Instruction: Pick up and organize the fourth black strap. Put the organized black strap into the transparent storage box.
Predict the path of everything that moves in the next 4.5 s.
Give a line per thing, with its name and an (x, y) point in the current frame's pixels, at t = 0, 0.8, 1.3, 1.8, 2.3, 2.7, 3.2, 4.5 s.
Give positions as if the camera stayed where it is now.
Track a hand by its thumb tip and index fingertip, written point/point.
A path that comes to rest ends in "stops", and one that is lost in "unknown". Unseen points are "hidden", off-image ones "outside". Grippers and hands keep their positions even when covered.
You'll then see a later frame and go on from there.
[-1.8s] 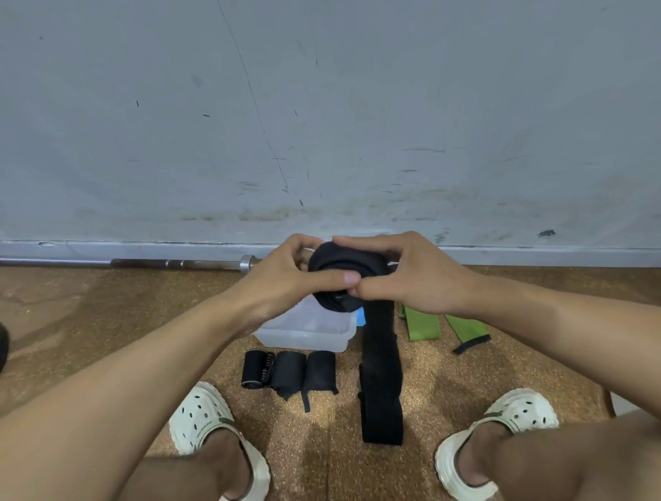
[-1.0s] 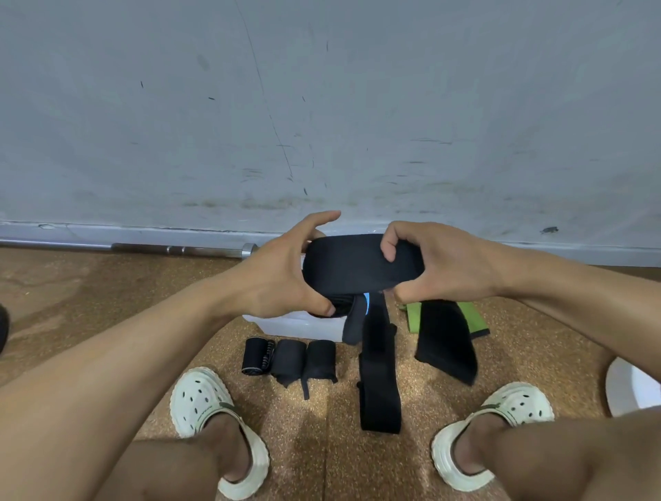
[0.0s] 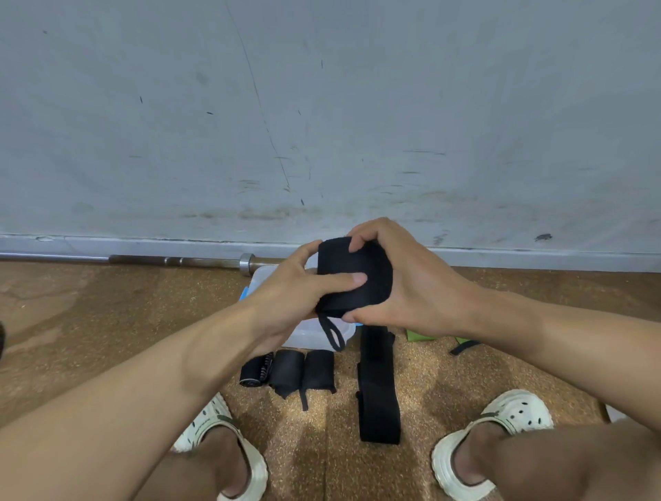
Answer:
rolled black wrist strap: (353, 276) (351, 264) (351, 261) (349, 290) (339, 302) (307, 368) (260, 412) (245, 406)
left hand: (362, 286)/(344, 248) (364, 254)/(336, 243) (339, 263)/(362, 256) (368, 310)/(317, 241) (349, 339)/(325, 227) (286, 338)/(270, 255) (254, 320)/(241, 263) (270, 322)/(259, 271)
right hand: (346, 316)/(352, 250) (351, 302)/(354, 251) (345, 299)/(371, 250) (355, 307)/(354, 254) (344, 325)/(328, 264) (324, 372)/(317, 325) (258, 420)/(284, 410) (263, 403)/(279, 402)

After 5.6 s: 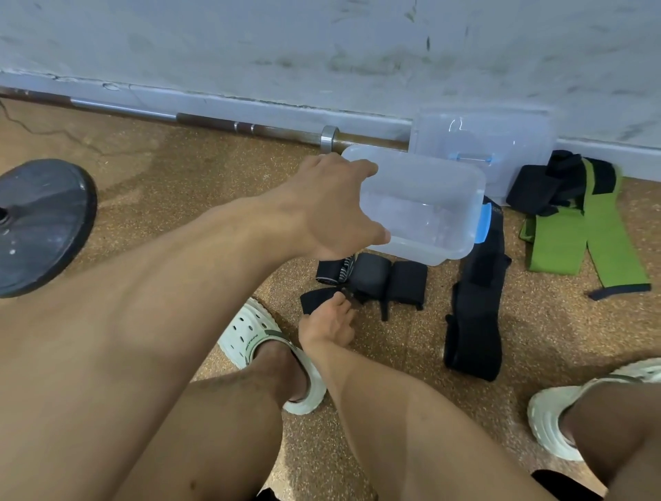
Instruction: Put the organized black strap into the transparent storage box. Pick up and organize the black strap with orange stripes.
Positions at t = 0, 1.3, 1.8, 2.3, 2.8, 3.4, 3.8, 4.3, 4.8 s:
long plain black strap: (476, 300) (476, 300) (476, 300) (488, 306) outside (542, 307) (490, 283) (532, 260) (327, 280)
left hand: (388, 232)/(374, 160) (404, 228)/(395, 155) (452, 262)/(446, 185) (477, 280)/(473, 211) (567, 292)/(531, 238) (637, 266)/(613, 265) (635, 238)/(537, 124) (647, 154)/(647, 155) (412, 228)/(367, 150)
right hand: (306, 316)/(336, 298) (331, 301)/(355, 299) (443, 307)/(463, 295) (488, 338)/(510, 332) outside outside/(634, 354) outside outside/(615, 229) outside

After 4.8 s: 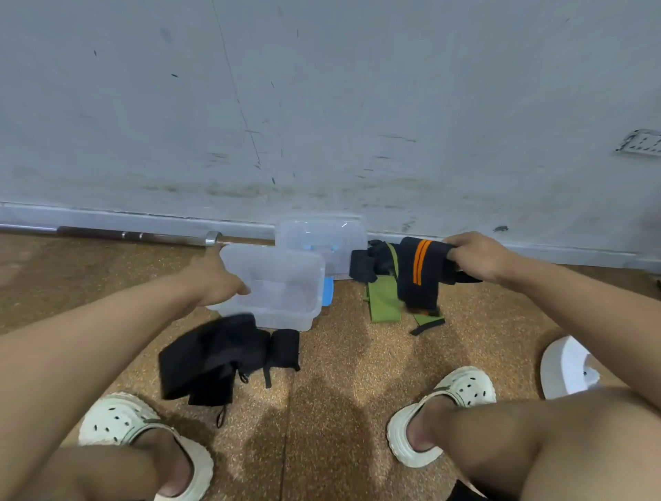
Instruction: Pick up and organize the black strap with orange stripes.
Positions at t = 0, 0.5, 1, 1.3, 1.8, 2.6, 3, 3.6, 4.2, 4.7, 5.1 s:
long plain black strap: (207, 353) (188, 391) (188, 391) (188, 391) (201, 382) (362, 280) (384, 300) (409, 275) (406, 336) (384, 342) (395, 328)
black strap with orange stripes: (423, 269) (320, 277) (192, 331) (99, 348) (101, 369) (213, 289) (300, 261) (353, 254) (291, 326) (296, 315) (326, 267)
left hand: (250, 292)/(221, 247) (319, 255)/(326, 277) (185, 305)/(199, 280) (92, 305)/(120, 275) (78, 297)/(99, 271) (197, 243)/(211, 205) (286, 232)/(291, 187) (327, 316)/(337, 296) (311, 279)/(314, 234) (309, 304)/(311, 233) (285, 272)/(277, 220)
right hand: (455, 255)/(443, 266) (353, 244)/(349, 252) (261, 325)/(254, 309) (221, 334)/(227, 327) (212, 362)/(217, 365) (343, 190)/(350, 191) (367, 228)/(379, 237) (417, 198)/(425, 206) (334, 305)/(312, 256) (329, 305)/(316, 289) (366, 265)/(360, 254)

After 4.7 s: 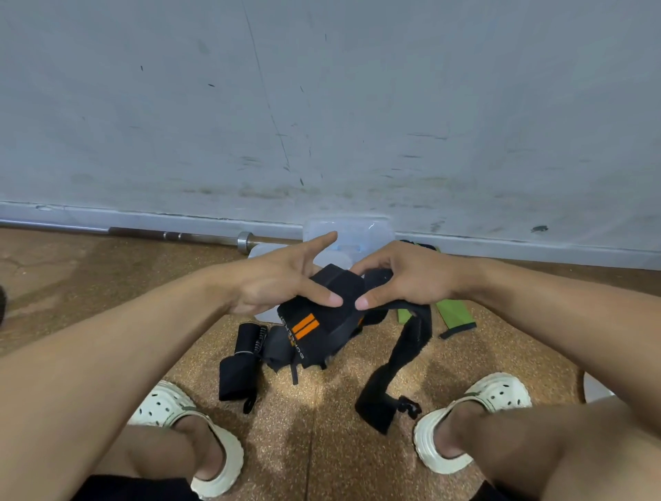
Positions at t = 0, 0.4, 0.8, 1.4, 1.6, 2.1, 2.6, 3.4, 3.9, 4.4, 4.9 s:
long plain black strap: (409, 343) (421, 329) (404, 329) (387, 317) (385, 307) (374, 322) (366, 315) (336, 323) (342, 309) (334, 313) (338, 319)
black strap with orange stripes: (322, 313) (352, 267) (301, 289) (336, 278) (336, 243) (312, 267) (316, 282) (314, 259) (310, 227) (314, 210) (313, 217)
left hand: (335, 302)/(338, 233) (312, 271)/(305, 221) (310, 253)/(278, 187) (326, 235)/(282, 187) (329, 274)/(330, 248) (299, 224)/(297, 207) (302, 230)/(288, 187) (305, 228)/(295, 184) (289, 208)/(261, 165) (305, 213)/(275, 169) (322, 231)/(268, 171)
right hand: (355, 304)/(342, 288) (393, 265)/(386, 254) (371, 260)/(364, 231) (348, 235)/(350, 238) (366, 192)/(364, 200) (356, 241)/(357, 246) (355, 231)/(347, 238) (350, 266)/(336, 264) (335, 236)/(331, 234) (333, 227)/(339, 229) (329, 232)/(336, 233)

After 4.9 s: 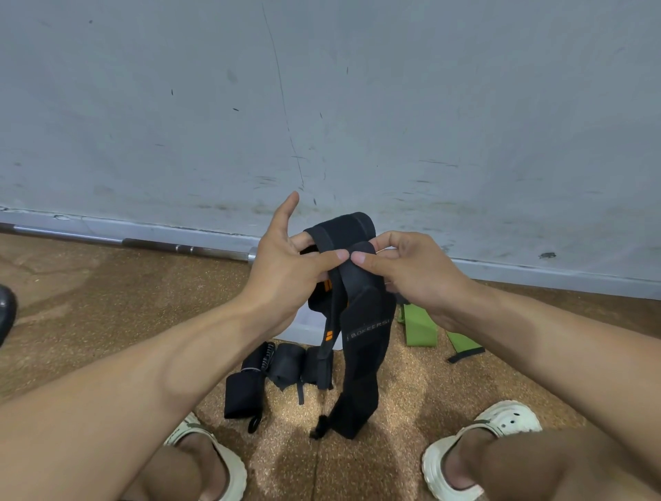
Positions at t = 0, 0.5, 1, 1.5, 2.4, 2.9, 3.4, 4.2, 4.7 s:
long plain black strap: (365, 341) (350, 338) (386, 382) (366, 355) (343, 433) (324, 424) (336, 416) (358, 455) (352, 444)
black strap with orange stripes: (336, 240) (334, 231) (295, 260) (307, 259) (319, 280) (345, 309) (362, 278) (368, 311) (350, 304)
left hand: (345, 254)/(294, 195) (330, 246)/(258, 196) (277, 227)/(229, 198) (302, 238)/(297, 227) (304, 227)/(304, 205) (365, 294)/(353, 231) (387, 295)/(358, 228) (338, 241)/(380, 252) (340, 245)/(344, 229)
right hand: (351, 254)/(357, 256) (354, 255)/(345, 254) (352, 312)/(352, 326) (335, 303)/(328, 312) (349, 363)/(346, 353) (352, 250)/(348, 244) (378, 237)/(370, 234) (360, 255)/(375, 238) (355, 264)/(361, 248)

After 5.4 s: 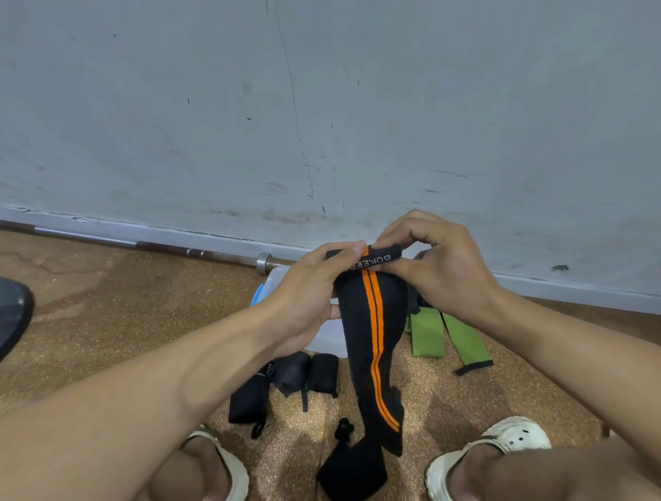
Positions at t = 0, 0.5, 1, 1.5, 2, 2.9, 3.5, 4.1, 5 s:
long plain black strap: (353, 467) (355, 464) (336, 441) (336, 420) (347, 418) (339, 403) (350, 370) (355, 358) (351, 348)
black strap with orange stripes: (373, 320) (367, 305) (359, 297) (364, 301) (359, 302) (361, 300) (359, 286) (351, 283) (353, 254)
left hand: (361, 244)/(368, 253) (366, 257)/(361, 248) (356, 253)/(358, 239) (364, 246)/(374, 252) (354, 257)/(358, 243) (355, 251)/(367, 250) (357, 229)/(368, 247) (356, 259)/(352, 244) (360, 266)/(368, 243)
right hand: (373, 266)/(376, 250) (376, 264)/(375, 241) (380, 266)/(372, 232) (376, 263)/(368, 239) (375, 271)/(363, 228) (378, 278)/(364, 232) (374, 279)/(369, 239) (371, 274)/(359, 234) (379, 262)/(370, 233)

